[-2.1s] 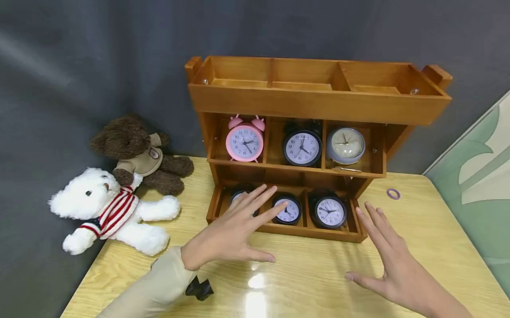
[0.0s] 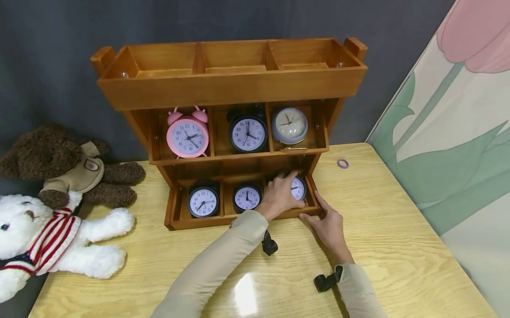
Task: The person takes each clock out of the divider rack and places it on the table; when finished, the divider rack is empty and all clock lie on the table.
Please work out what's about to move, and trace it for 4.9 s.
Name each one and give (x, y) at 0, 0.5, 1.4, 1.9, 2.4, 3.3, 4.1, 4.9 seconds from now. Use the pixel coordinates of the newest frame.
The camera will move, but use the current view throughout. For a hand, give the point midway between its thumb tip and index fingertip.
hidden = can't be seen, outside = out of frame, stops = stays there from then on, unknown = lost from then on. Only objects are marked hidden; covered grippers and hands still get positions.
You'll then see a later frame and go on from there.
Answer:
black twin-bell alarm clock: (292, 189) (296, 191) (293, 248) (295, 243) stops
left hand: (308, 186) (310, 191) (307, 248) (309, 241) (310, 243) (265, 190) (263, 195) (261, 194)

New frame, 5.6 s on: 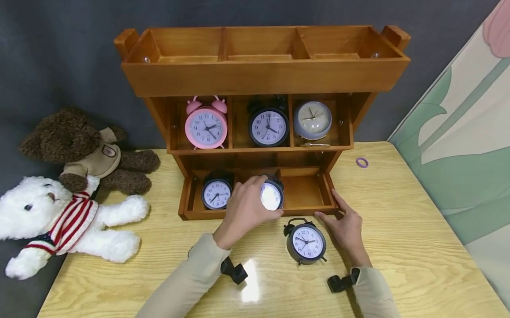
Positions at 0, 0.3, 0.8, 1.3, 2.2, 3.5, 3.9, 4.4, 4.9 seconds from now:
black twin-bell alarm clock: (269, 196) (268, 226) (269, 247) (265, 243) stops
black twin-bell alarm clock: (217, 194) (217, 194) (217, 194) (217, 194) (217, 194) (218, 192) (217, 189) (221, 194) (216, 238)
left hand: (280, 194) (279, 222) (281, 242) (278, 239) (244, 199) (231, 189) (229, 186) (233, 190) (230, 232)

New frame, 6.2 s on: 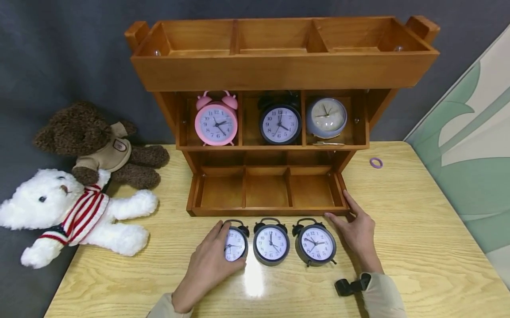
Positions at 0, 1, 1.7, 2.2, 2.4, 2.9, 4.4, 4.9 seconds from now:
round blue-grey clock with gold stand: (327, 117) (327, 117) (327, 117) (325, 118) (325, 118) (326, 119) (222, 185) (185, 228)
left hand: (242, 240) (271, 192) (331, 136) (340, 122) (337, 124) (336, 124) (229, 190) (189, 229)

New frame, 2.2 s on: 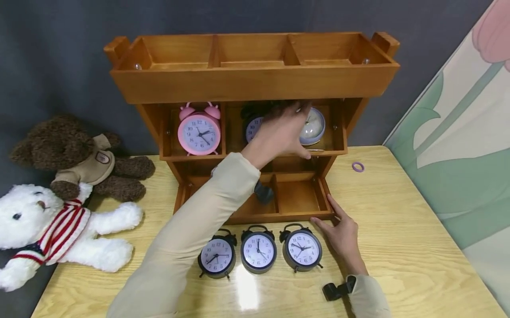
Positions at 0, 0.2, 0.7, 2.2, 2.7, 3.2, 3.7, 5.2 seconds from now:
round blue-grey clock with gold stand: (307, 125) (307, 126) (307, 126) (206, 194) (170, 239) (170, 254) stops
left hand: (319, 129) (316, 131) (316, 131) (212, 198) (174, 240) (175, 255) (176, 254) (218, 128)

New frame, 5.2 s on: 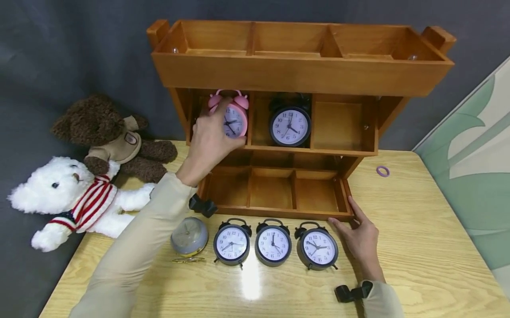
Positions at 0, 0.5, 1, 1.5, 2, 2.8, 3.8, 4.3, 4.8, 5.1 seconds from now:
pink twin-bell alarm clock: (228, 122) (228, 119) (166, 154) (133, 249) (146, 283) (145, 281) (149, 284) stops
larger black twin-bell alarm clock: (290, 127) (290, 127) (290, 127) (290, 127) (290, 127) (290, 127) (290, 127) (289, 126) (290, 125) (279, 122)
left hand: (245, 118) (241, 116) (176, 149) (143, 245) (156, 280) (155, 271) (291, 129) (297, 123) (294, 120) (282, 121)

